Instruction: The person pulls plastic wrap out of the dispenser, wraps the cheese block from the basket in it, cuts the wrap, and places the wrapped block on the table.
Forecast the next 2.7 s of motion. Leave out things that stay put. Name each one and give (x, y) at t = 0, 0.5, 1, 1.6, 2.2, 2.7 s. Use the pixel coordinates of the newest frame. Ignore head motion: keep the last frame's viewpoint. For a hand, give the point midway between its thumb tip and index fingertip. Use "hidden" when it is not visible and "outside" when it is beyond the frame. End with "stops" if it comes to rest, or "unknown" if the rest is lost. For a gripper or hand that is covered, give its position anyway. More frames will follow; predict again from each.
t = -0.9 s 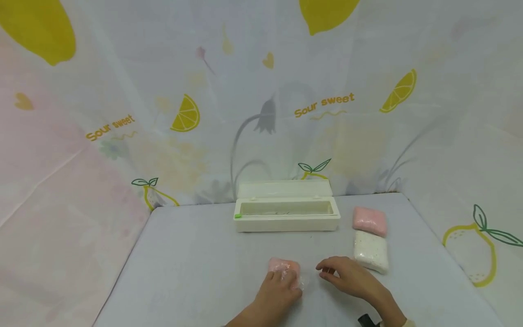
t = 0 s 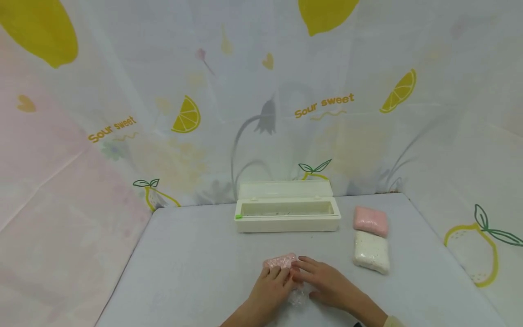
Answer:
pink block in clear plastic wrap: (283, 269) (282, 270) (287, 277) (290, 281) (289, 280) hidden
right hand: (296, 286) (288, 293) (290, 285) (285, 277) (289, 292) unknown

